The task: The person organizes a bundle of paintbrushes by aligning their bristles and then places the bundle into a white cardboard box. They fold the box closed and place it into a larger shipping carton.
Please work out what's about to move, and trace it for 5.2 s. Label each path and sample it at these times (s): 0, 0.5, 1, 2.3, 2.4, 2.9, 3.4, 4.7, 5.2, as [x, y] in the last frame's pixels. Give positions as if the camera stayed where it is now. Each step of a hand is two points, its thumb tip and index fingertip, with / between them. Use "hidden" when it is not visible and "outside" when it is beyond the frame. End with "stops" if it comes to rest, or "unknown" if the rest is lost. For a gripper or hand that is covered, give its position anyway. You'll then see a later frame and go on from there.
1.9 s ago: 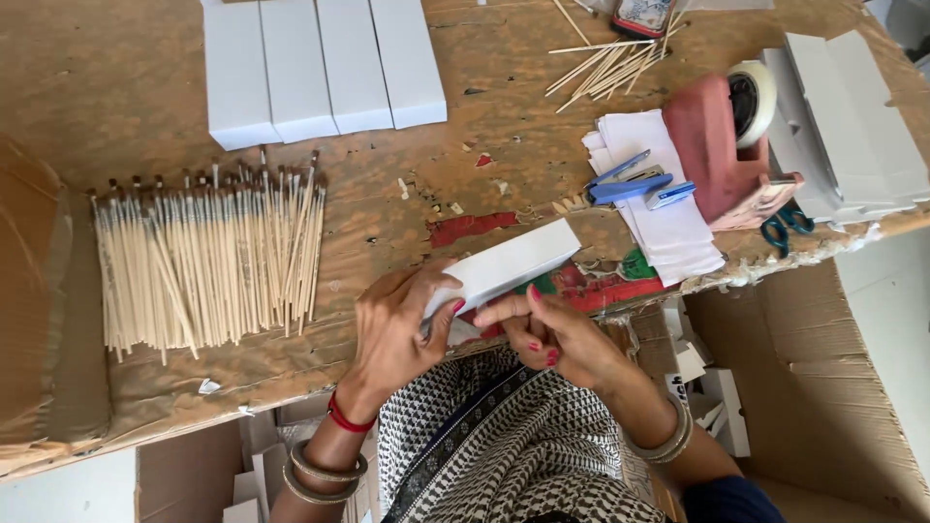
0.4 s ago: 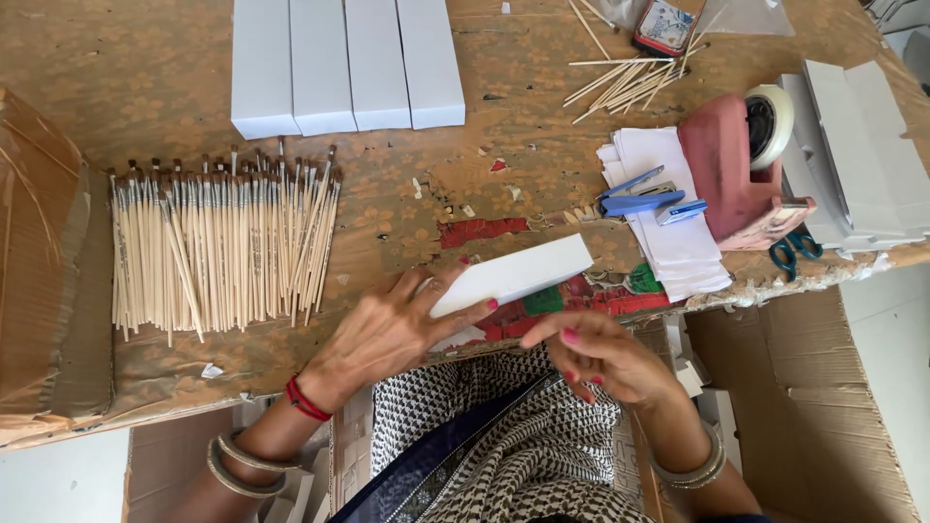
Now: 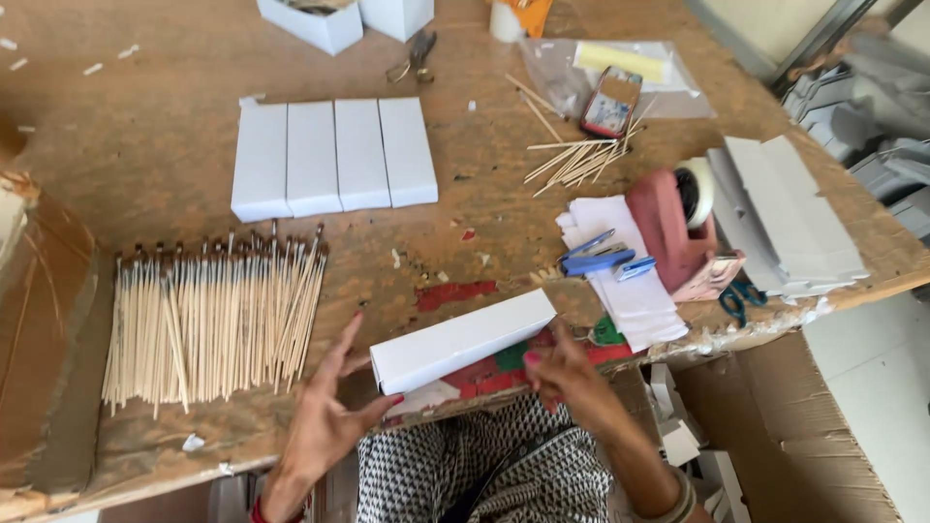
closed white cardboard box: [462, 341] [464, 329] [486, 319] [486, 350] [478, 330] [497, 377] [461, 173] hidden hidden
left hand: [396, 405]/[364, 329] [457, 352]/[448, 337] [476, 329]/[467, 306] [479, 400]/[490, 387] [467, 382]/[482, 370] [504, 441]/[506, 400] [426, 386]/[423, 357] [316, 497]/[319, 481] outside
right hand: [530, 359]/[552, 313] [736, 267]/[746, 244] [745, 267]/[737, 270] [561, 362]/[491, 396] [556, 346]/[494, 369] [531, 383]/[508, 363] [469, 225]/[468, 174] [602, 274]/[595, 260] unknown

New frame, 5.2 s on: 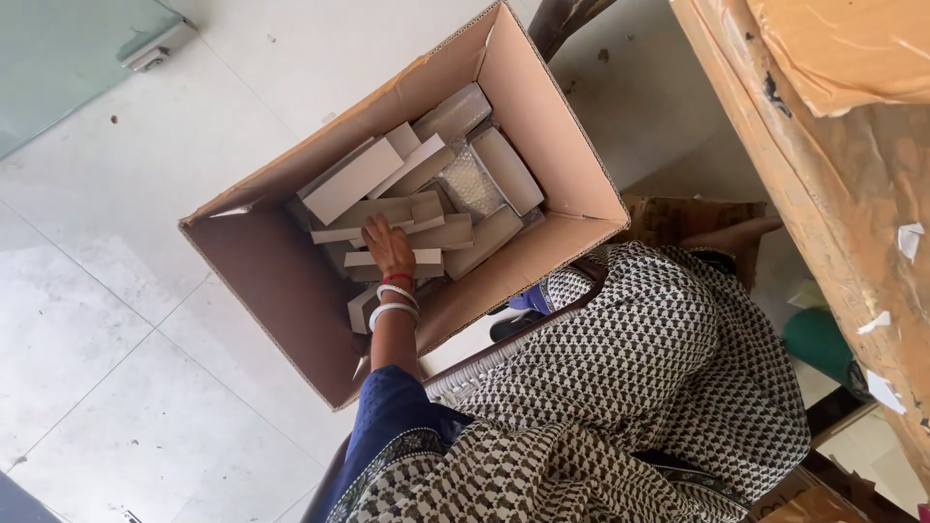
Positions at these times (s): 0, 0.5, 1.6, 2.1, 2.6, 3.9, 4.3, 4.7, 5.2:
open white cardboard box tray: [375, 221] [362, 187] hidden hidden hidden outside outside outside outside
bubble wrap sheet: hidden hidden [738, 447] [717, 450] outside [897, 380] outside outside outside
left hand: [400, 243]/[394, 237] [380, 208]/[371, 203] unknown

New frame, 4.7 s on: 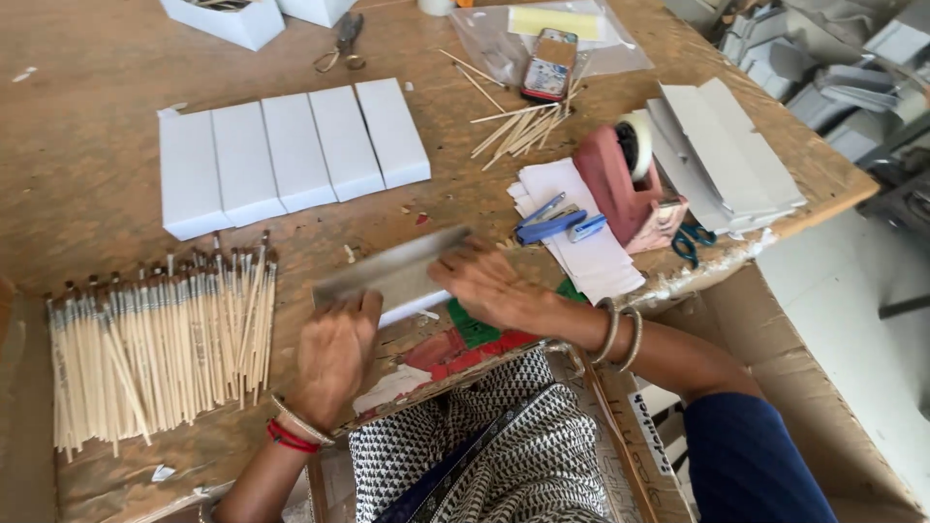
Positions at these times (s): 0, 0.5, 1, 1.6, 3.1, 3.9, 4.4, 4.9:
open white cardboard box tray: [392, 279] [404, 302] [404, 302] [404, 302] [404, 302] [399, 296] [399, 311] [399, 311]
bubble wrap sheet: [395, 279] [405, 309] stops
white paper sheet: [581, 240] [581, 240] [553, 236] [559, 252] [403, 280] [402, 284] stops
bundle of paintbrushes: [218, 331] [218, 331] [218, 331] [218, 331] [218, 331] [218, 331] [160, 320] [97, 318]
blue stapler: [548, 221] [548, 221] [548, 221] [542, 239] stops
left hand: [360, 314]/[366, 305] [475, 338]/[478, 326] [536, 325]/[541, 315] [543, 301]/[544, 275] [331, 291]/[318, 291] [329, 291]/[328, 288] [255, 279]/[139, 291] [103, 310]/[77, 305]
right hand: [455, 296]/[446, 270] outside [572, 264]/[569, 260] [573, 276]/[571, 271] [461, 257]/[471, 255] [469, 268]/[458, 260] [483, 337]/[467, 327] [542, 402]/[525, 389]

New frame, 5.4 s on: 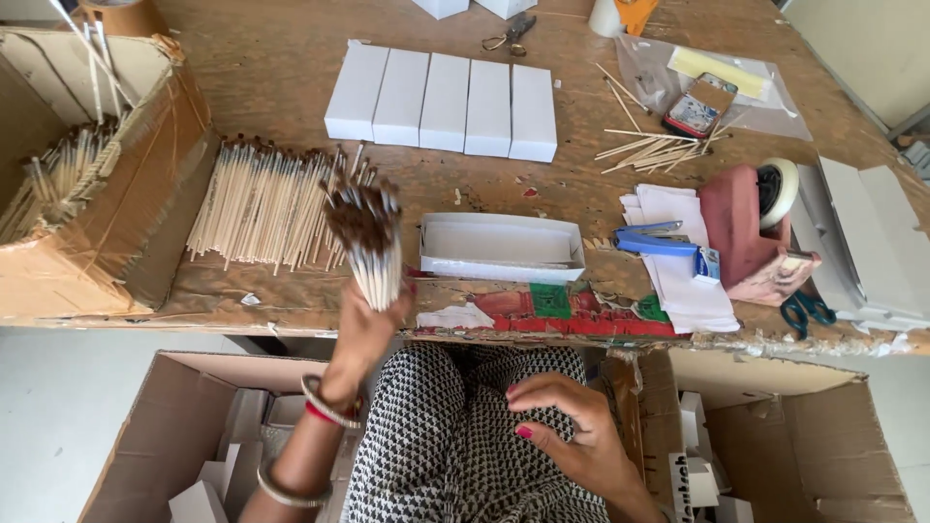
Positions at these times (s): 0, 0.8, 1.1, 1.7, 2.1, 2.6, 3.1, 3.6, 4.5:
bundle of paintbrushes: [369, 254] outside outside [544, 470] [545, 478] [542, 478] [542, 477] [542, 471] [543, 468]
bundle of paintbrushes: hidden hidden hidden [496, 479] [492, 474] [479, 470] [453, 458] [471, 462] [473, 461]
left hand: [413, 307]/[415, 287] [539, 475]/[576, 446] [482, 441]/[529, 430] [500, 461]/[506, 457] [486, 439]/[500, 451] [475, 436]/[486, 457] [464, 427]/[477, 432] [488, 436]/[499, 439] [493, 434]/[499, 440]
right hand: [519, 428]/[516, 402] outside/[503, 503] outside [514, 515]/[519, 496] [507, 517]/[506, 503] [510, 519]/[507, 502] [509, 517]/[503, 508] [509, 511]/[500, 506] [514, 505]/[507, 496]

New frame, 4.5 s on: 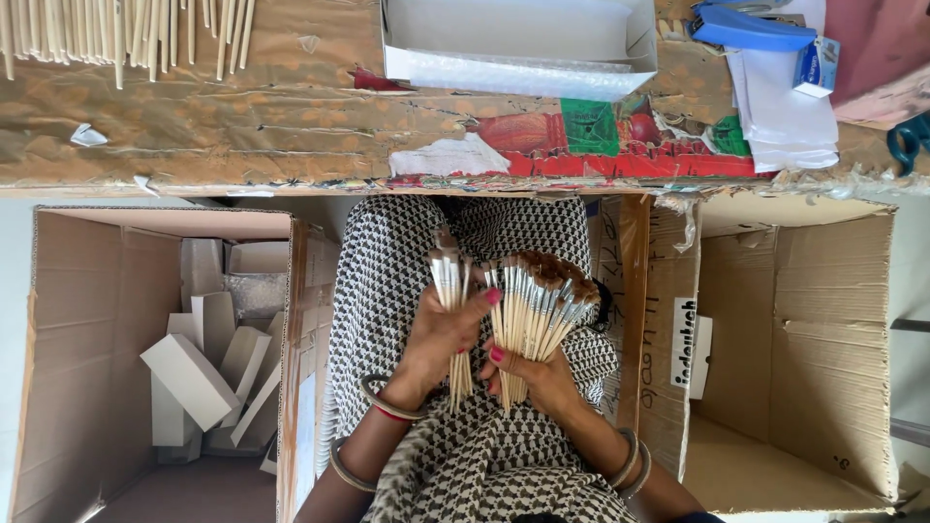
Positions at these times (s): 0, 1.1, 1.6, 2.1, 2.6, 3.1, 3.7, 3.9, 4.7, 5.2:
bundle of paintbrushes: [453, 312] [433, 306] [441, 305] [456, 311] [475, 314] [467, 303] [448, 321] [451, 307] [447, 313] [436, 311]
left hand: [477, 283]/[484, 288] [458, 283]/[465, 293] [475, 283]/[468, 280] [482, 294]/[482, 292] [509, 312]/[509, 307] [504, 294]/[495, 283] [483, 312]/[465, 304] [489, 299]/[484, 291] [485, 294]/[479, 289] [473, 293]/[470, 283]

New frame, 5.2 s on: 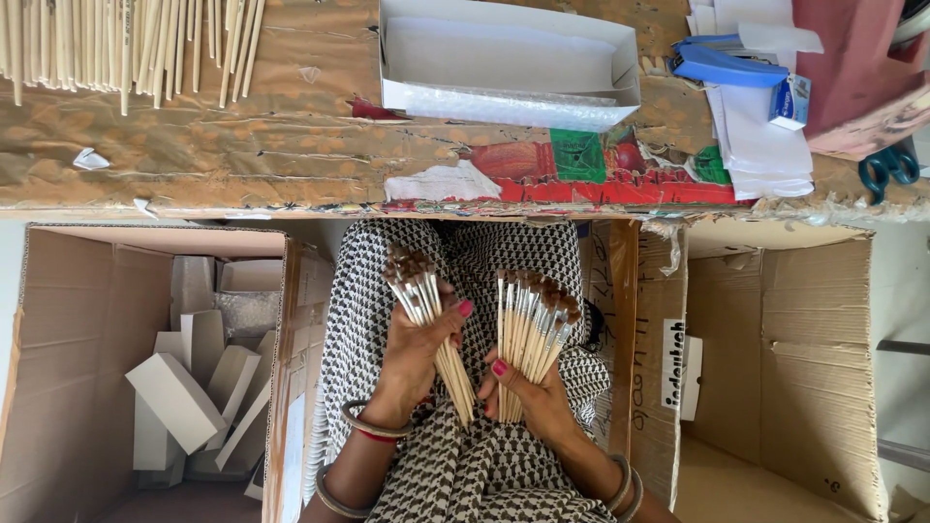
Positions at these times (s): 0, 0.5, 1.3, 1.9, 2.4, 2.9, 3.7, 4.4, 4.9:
bundle of paintbrushes: [530, 334] [528, 337] [537, 329] [540, 335] [527, 343] [554, 358] [526, 338] [538, 273] outside
bundle of paintbrushes: [430, 327] [433, 329] [448, 316] [461, 317] [469, 327] [426, 363] [447, 312] [430, 365] [241, 288]
left hand: [467, 310]/[463, 300] [468, 314]/[457, 289] [478, 308]/[473, 301] [492, 315]/[488, 300] [499, 320]/[495, 300] [464, 366]/[455, 346] [479, 316]/[451, 290] [460, 354]/[447, 325] [277, 265]/[248, 242]
right hand: [500, 363]/[487, 354] [498, 365]/[488, 349] [507, 359]/[487, 365] [506, 366]/[490, 377] [500, 371]/[489, 373] [512, 384]/[497, 378] [504, 369]/[489, 360] [502, 313]/[486, 316] outside

